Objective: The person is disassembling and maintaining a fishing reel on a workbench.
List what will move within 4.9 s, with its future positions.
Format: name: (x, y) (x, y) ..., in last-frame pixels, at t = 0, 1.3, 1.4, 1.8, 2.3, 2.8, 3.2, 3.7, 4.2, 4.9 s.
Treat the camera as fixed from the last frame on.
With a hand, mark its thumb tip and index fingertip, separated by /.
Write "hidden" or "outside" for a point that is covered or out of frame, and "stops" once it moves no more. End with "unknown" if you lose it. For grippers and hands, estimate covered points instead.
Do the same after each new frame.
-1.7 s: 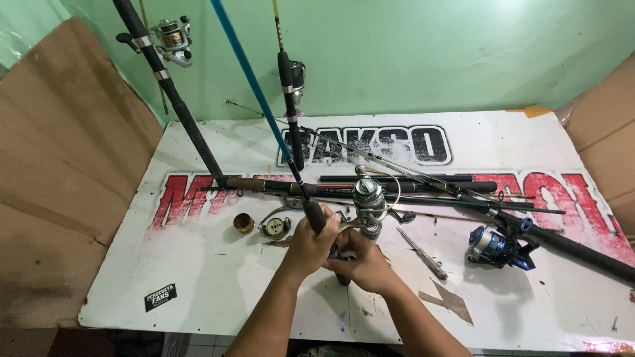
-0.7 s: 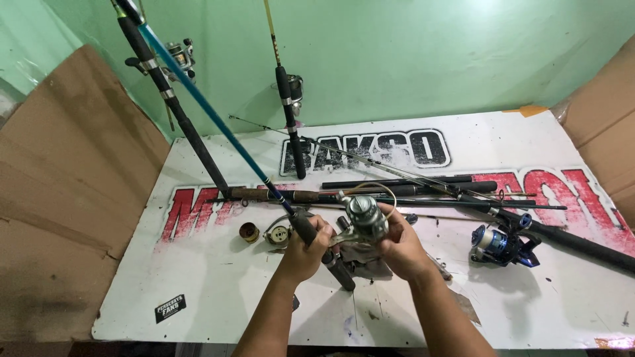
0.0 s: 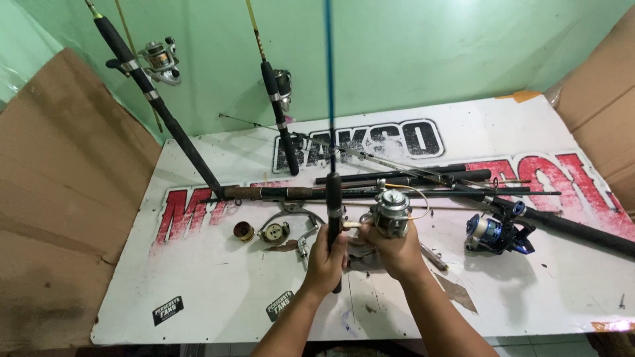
blue fishing rod with black handle: (333, 169) (320, 195) (323, 195) (329, 205) (335, 213) (281, 259) stops
silver spinning reel: (389, 215) (433, 234) (430, 233) (424, 236) (413, 235) (387, 235) (364, 229) (354, 231) (346, 237) (338, 238)
left hand: (340, 234)/(348, 237) (287, 246)/(275, 242) (286, 246)/(276, 243) (285, 250)/(275, 240) (289, 259)/(272, 239) (320, 253)/(316, 235) (343, 245)/(353, 226) (343, 243)/(347, 221) (331, 235)/(340, 214) (326, 236)/(328, 220)
right hand: (356, 229)/(366, 221) (399, 242)/(413, 231) (396, 245)/(414, 232) (393, 252)/(412, 235) (383, 253)/(401, 233) (368, 264)/(379, 219) (341, 255)/(363, 213) (336, 255)/(356, 212) (362, 247)/(357, 227) (353, 238)/(351, 227)

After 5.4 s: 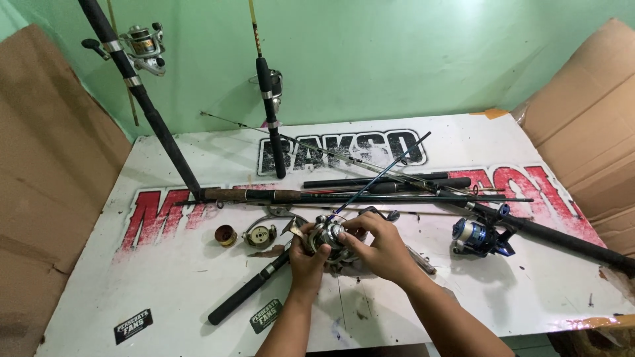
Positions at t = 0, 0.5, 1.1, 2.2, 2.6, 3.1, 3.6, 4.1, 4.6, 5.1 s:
left hand: (334, 247)/(317, 226) (330, 241)/(318, 226) (330, 241)/(322, 227) (317, 236)/(323, 216) (322, 243)/(316, 218) (331, 248)/(318, 222) stops
right hand: (342, 236)/(342, 228) (340, 235)/(338, 229) (349, 240)/(341, 233) (353, 238)/(347, 230) (353, 236)/(351, 239) (356, 236)/(351, 235) (359, 237)/(351, 228) (356, 234)/(357, 239) (356, 234)/(355, 231) (356, 236)/(358, 230)

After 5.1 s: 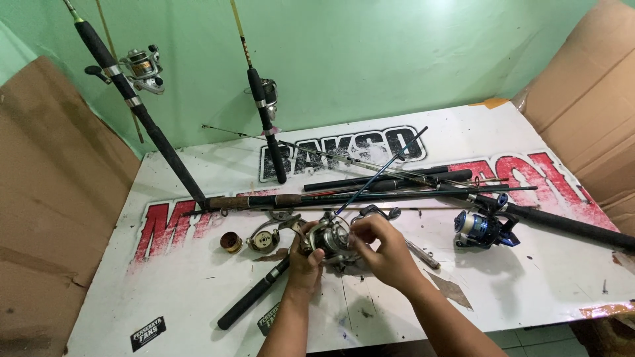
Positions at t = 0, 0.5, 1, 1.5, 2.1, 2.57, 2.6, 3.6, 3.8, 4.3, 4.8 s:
left hand: (324, 252)/(318, 222) (334, 256)/(322, 225) (321, 255)/(320, 224) (339, 256)/(321, 226) (343, 259)/(323, 229) (333, 253)/(321, 225) (331, 252)/(320, 225) (334, 252)/(314, 224) (335, 251)/(317, 224) (318, 248)/(314, 225) (327, 251)/(310, 224)

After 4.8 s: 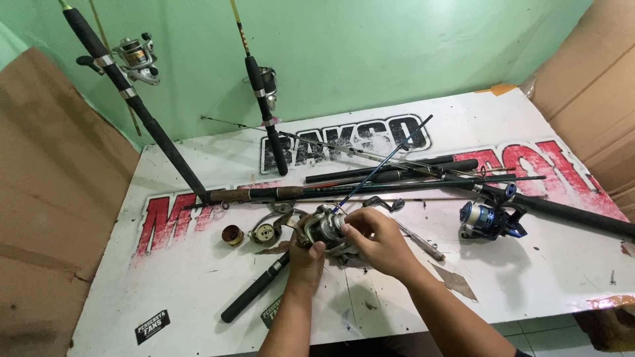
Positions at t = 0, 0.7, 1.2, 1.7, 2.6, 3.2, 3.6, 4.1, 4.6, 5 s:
left hand: (328, 243)/(311, 216) (324, 237)/(318, 215) (319, 239)/(318, 216) (338, 242)/(315, 218) (316, 232)/(328, 223) (287, 223)/(330, 216) (304, 221)/(329, 220) (331, 233)/(331, 216) (325, 233)/(322, 217) (325, 232)/(320, 218)
right hand: (343, 229)/(345, 221) (347, 227)/(341, 220) (347, 222)/(340, 221) (343, 220)/(349, 223) (348, 225)/(341, 218) (353, 223)/(348, 216) (352, 227)/(345, 221) (355, 218)/(357, 216) (354, 228)/(346, 220) (354, 224)/(355, 224)

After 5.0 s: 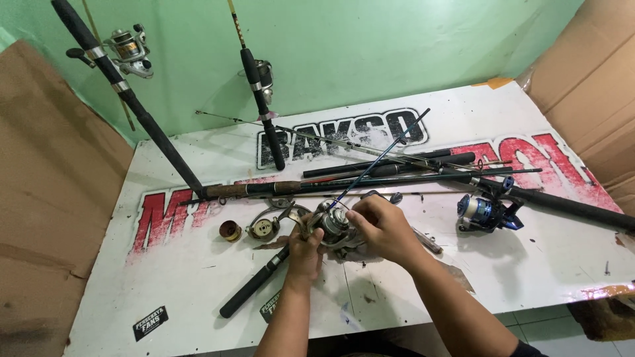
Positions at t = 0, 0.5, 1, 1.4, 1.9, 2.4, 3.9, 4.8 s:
right hand: (351, 218)/(351, 217) (348, 222)/(348, 220) (352, 228)/(346, 223) (349, 221)/(348, 214) (348, 226)/(347, 218) (353, 216)/(351, 208) (348, 222)/(347, 216) (352, 223)/(349, 230)

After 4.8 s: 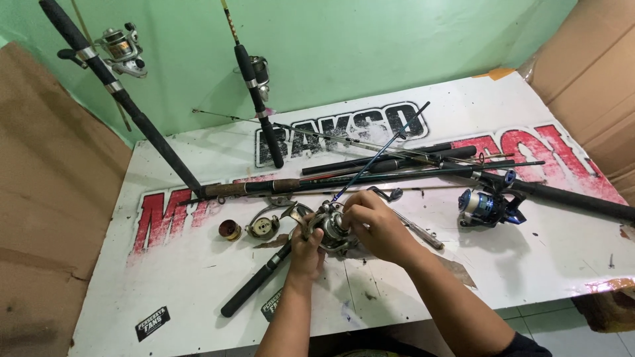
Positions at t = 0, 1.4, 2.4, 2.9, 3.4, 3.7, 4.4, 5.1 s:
left hand: (319, 228)/(319, 215) (327, 229)/(313, 214) (325, 235)/(314, 218) (326, 240)/(317, 222) (317, 235)/(317, 221) stops
right hand: (350, 220)/(348, 227) (341, 215)/(345, 214) (340, 231)/(340, 219) (343, 237)/(337, 222) (347, 238)/(335, 230) (341, 239)/(339, 235) (340, 237)/(344, 223) (345, 233)/(344, 224)

